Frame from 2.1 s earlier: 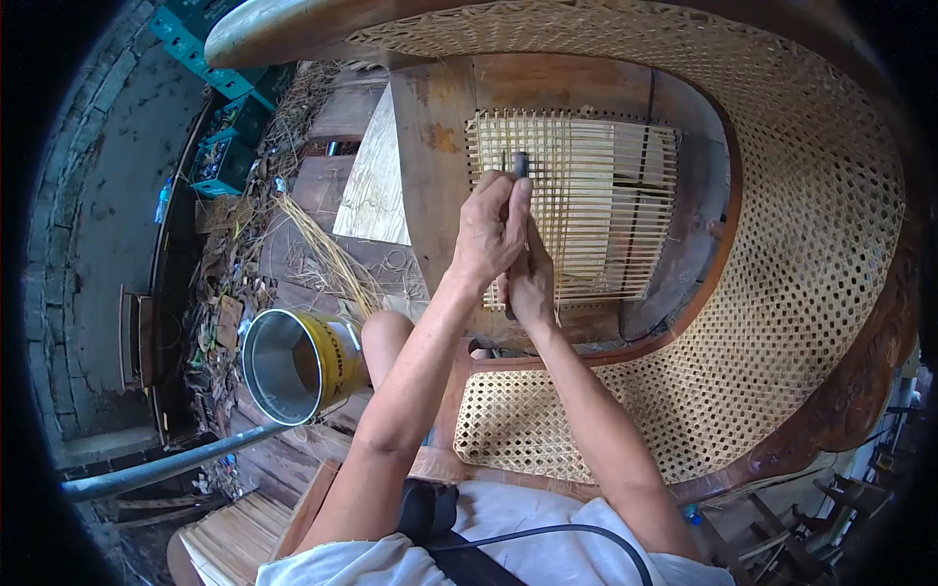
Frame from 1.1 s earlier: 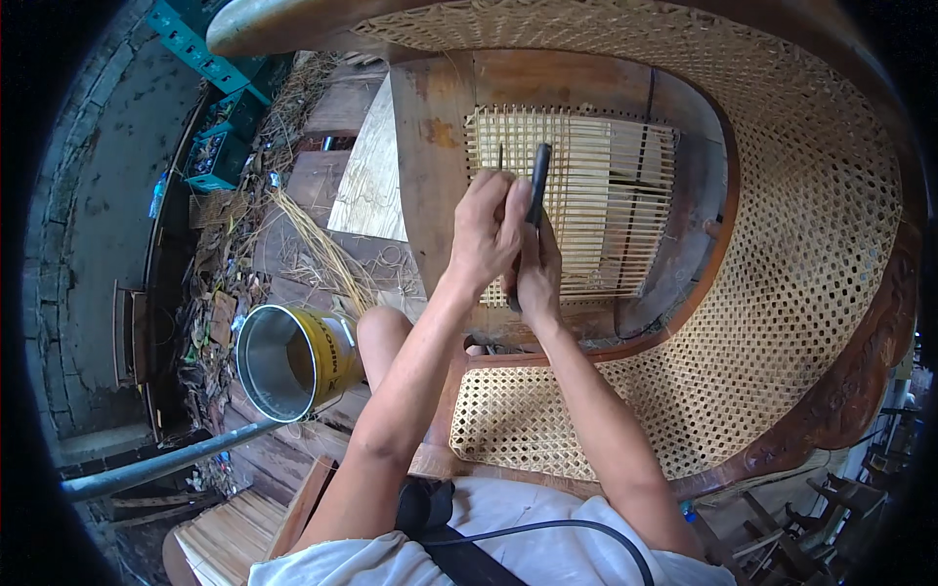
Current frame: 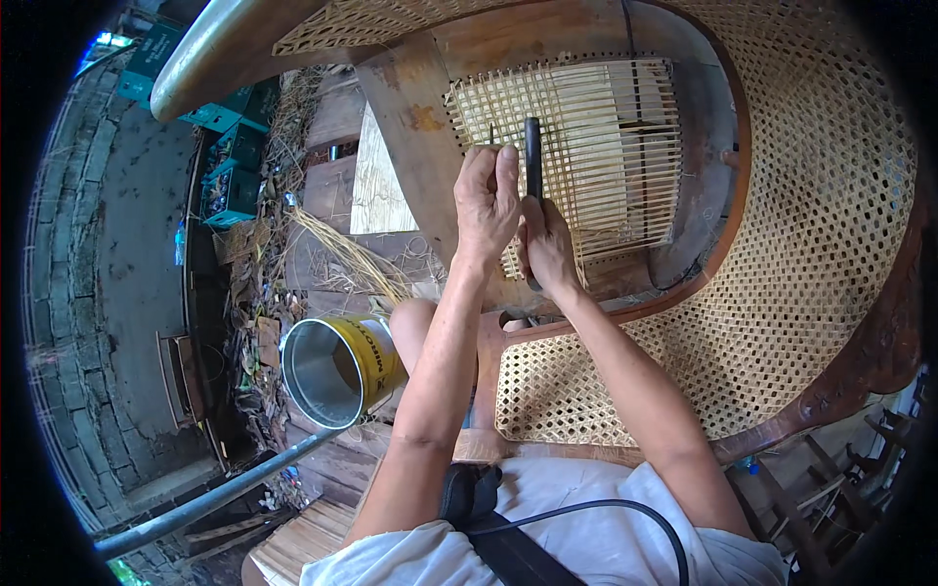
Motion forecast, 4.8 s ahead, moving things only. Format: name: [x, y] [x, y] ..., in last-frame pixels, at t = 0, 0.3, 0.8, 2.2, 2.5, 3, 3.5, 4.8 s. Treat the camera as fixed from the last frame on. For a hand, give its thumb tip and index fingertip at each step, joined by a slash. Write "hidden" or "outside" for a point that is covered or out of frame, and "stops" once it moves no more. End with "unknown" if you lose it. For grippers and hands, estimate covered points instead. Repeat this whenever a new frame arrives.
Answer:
large dark metal bolt: [535, 202] [540, 219] [547, 219] [554, 351] [523, 339] [571, 252] [554, 200] [540, 187]
thin metal awl: [491, 145] [504, 172] [503, 171] [517, 287] [521, 273] [519, 204] [507, 153] [499, 132]
left hand: [510, 152]/[511, 169] [521, 185]/[523, 194] [529, 183]/[528, 192] [536, 300]/[532, 309] [537, 284]/[529, 297] [551, 230]/[541, 237] [533, 162]/[525, 180] [518, 138]/[518, 159]
right hand: [529, 199]/[521, 223] [534, 221]/[525, 245] [535, 215]/[527, 234] [547, 352]/[542, 331] [523, 346]/[523, 348] [570, 262]/[561, 256] [555, 201]/[550, 181] [536, 194]/[537, 166]

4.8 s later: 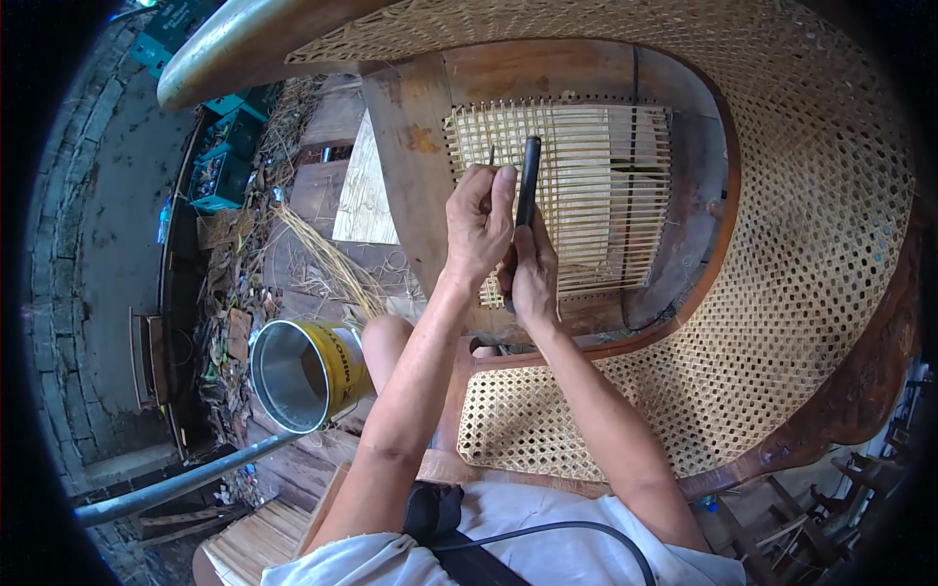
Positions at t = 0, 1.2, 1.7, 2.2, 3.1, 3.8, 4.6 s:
large dark metal bolt: [523, 221] [549, 250] [559, 289] [529, 285] [547, 299] [564, 336] [543, 345]
thin metal awl: [491, 164] [504, 201] [510, 242] [507, 222] [511, 249] [515, 319] [517, 288]
left hand: [508, 173]/[505, 192] [524, 214]/[521, 227] [534, 263]/[528, 273] [531, 234]/[527, 248] [527, 265]/[524, 276] [531, 336]/[522, 344] [536, 301]/[530, 310]
right hand: [519, 228]/[523, 200] [549, 251]/[551, 226] [559, 290]/[563, 263] [537, 285]/[539, 256] [548, 301]/[552, 274] [560, 336]/[556, 323] [541, 347]/[547, 321]

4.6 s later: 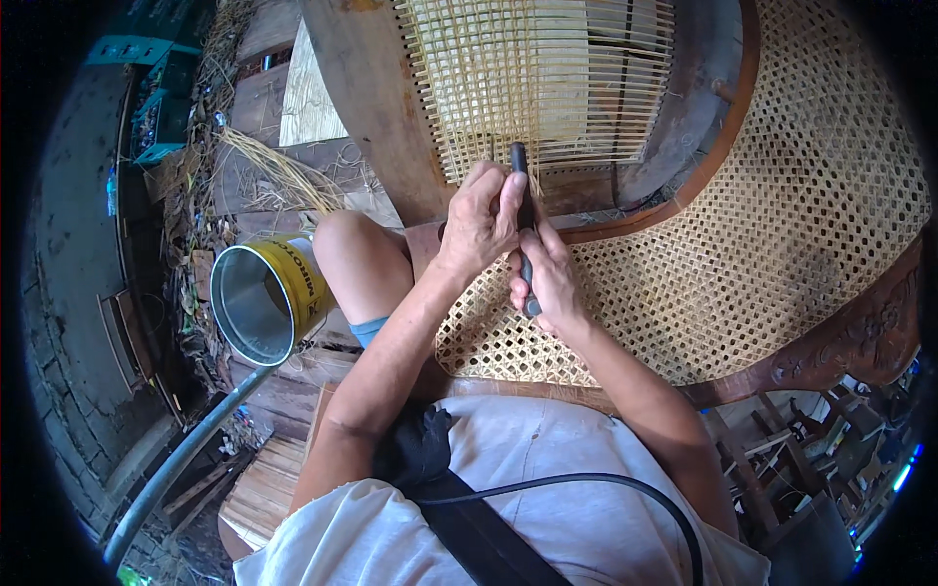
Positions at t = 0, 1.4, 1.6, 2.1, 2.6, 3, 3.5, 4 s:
large dark metal bolt: [526, 227] [526, 243] [542, 238] [547, 230] [567, 236] [560, 223] [556, 139] [543, 91]
thin metal awl: [491, 160] [499, 180] [499, 175] [499, 171] [515, 199] [510, 171] [492, 69] [494, 28]
left hand: [515, 173]/[509, 185] [527, 197]/[519, 208] [525, 195]/[517, 208] [527, 188]/[520, 199] [538, 219]/[527, 230] [531, 189]/[526, 198] [521, 99]/[513, 112] [526, 46]/[518, 58]
right hand: [525, 229]/[528, 199] [533, 242]/[539, 210] [540, 244]/[546, 210] [545, 237]/[552, 204] [567, 241]/[573, 210] [555, 231]/[564, 202] [559, 149]/[547, 125] [538, 97]/[540, 67]

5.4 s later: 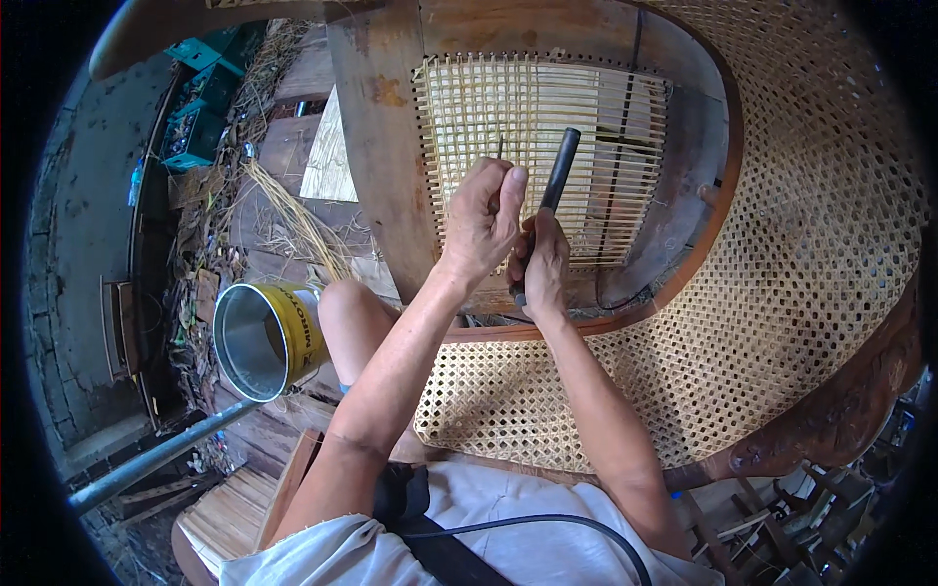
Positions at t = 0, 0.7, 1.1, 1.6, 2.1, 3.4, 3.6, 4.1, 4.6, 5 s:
large dark metal bolt: [544, 215] [529, 221] [545, 229] [530, 242] [537, 250] [530, 262] [550, 252] [530, 265] [541, 275] [540, 281]
thin metal awl: [500, 157] [500, 166] [499, 179] [496, 179] [500, 195] [501, 203] [497, 201] [498, 211] [500, 215] [499, 227]
left hand: [522, 175]/[516, 190] [521, 189]/[516, 201] [511, 198]/[509, 210] [508, 195]/[510, 207] [513, 212]/[514, 224] [518, 222]/[512, 235] [515, 216]/[506, 234] [511, 229]/[506, 242] [517, 234]/[513, 244] [521, 247]/[514, 257]
right hand: [547, 211]/[523, 232] [527, 223]/[505, 248] [548, 220]/[524, 245] [532, 237]/[516, 262] [539, 244]/[522, 271] [534, 252]/[513, 278] [554, 246]/[527, 264] [535, 264]/[508, 278] [540, 269]/[521, 293] [541, 275]/[523, 297]

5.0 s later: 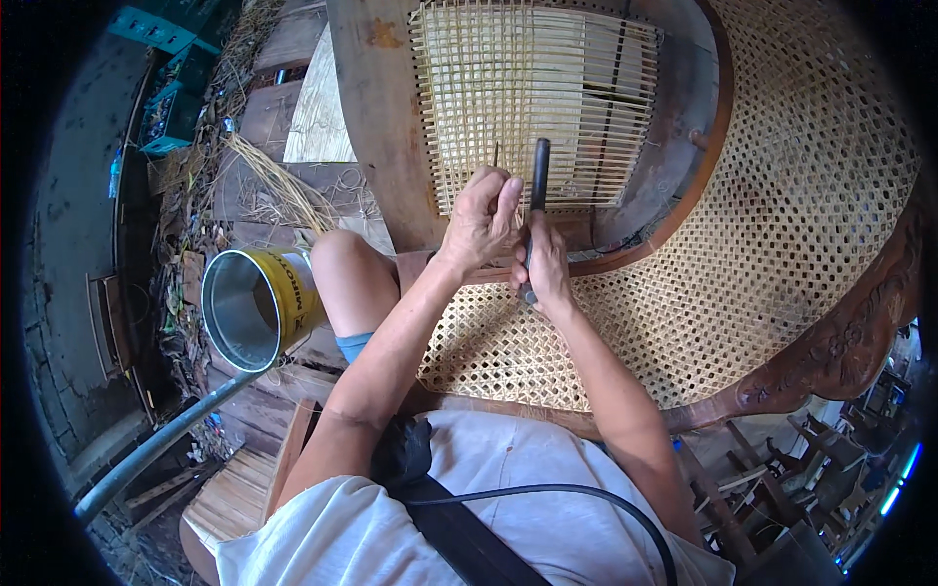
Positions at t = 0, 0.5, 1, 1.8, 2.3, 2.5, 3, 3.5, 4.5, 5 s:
large dark metal bolt: [536, 220] [546, 238] [513, 256] [511, 249] [513, 259] [535, 253] [519, 256] [518, 269] [553, 142] [526, 145]
thin metal awl: [495, 164] [491, 196] [499, 178] [497, 186] [496, 194] [497, 204] [501, 198] [494, 210] [504, 76] [511, 64]
left hand: [518, 183]/[511, 194] [510, 219]/[504, 225] [525, 205]/[516, 211] [521, 204]/[512, 216] [520, 218]/[509, 227] [521, 224]/[514, 231] [526, 219]/[520, 225] [522, 231]/[513, 240] [533, 97]/[521, 115] [532, 78]/[520, 98]
right hand: [538, 213]/[520, 237] [546, 236]/[545, 218] [520, 247]/[518, 220] [522, 246]/[525, 214] [523, 255]/[525, 226] [539, 251]/[541, 226] [526, 252]/[525, 228] [527, 262]/[530, 238] [556, 142]/[561, 117] [524, 145]/[529, 117]

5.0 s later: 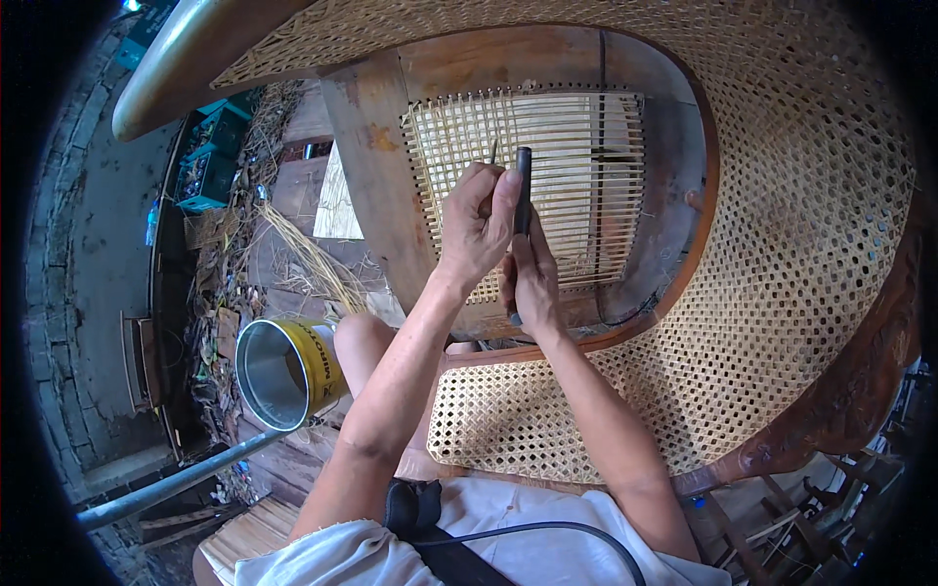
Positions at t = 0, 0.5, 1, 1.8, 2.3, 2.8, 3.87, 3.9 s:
large dark metal bolt: [520, 233] [516, 225] [514, 204] [536, 237] [564, 285] [536, 306] [530, 298] [534, 297]
thin metal awl: [492, 161] [486, 147] [484, 130] [492, 180] [499, 295] [499, 250] [500, 236] [501, 234]
left hand: [512, 174]/[505, 193] [503, 155]/[498, 182] [502, 140]/[500, 160] [510, 196]/[508, 212] [516, 315]/[508, 324] [512, 270]/[510, 279] [519, 247]/[511, 264] [519, 246]/[512, 263]
right hand: [516, 235]/[523, 204] [515, 225]/[524, 194] [514, 207]/[525, 175] [536, 234]/[519, 248] [565, 275]/[547, 289] [537, 305]/[543, 281] [524, 298]/[520, 271] [530, 295]/[526, 270]

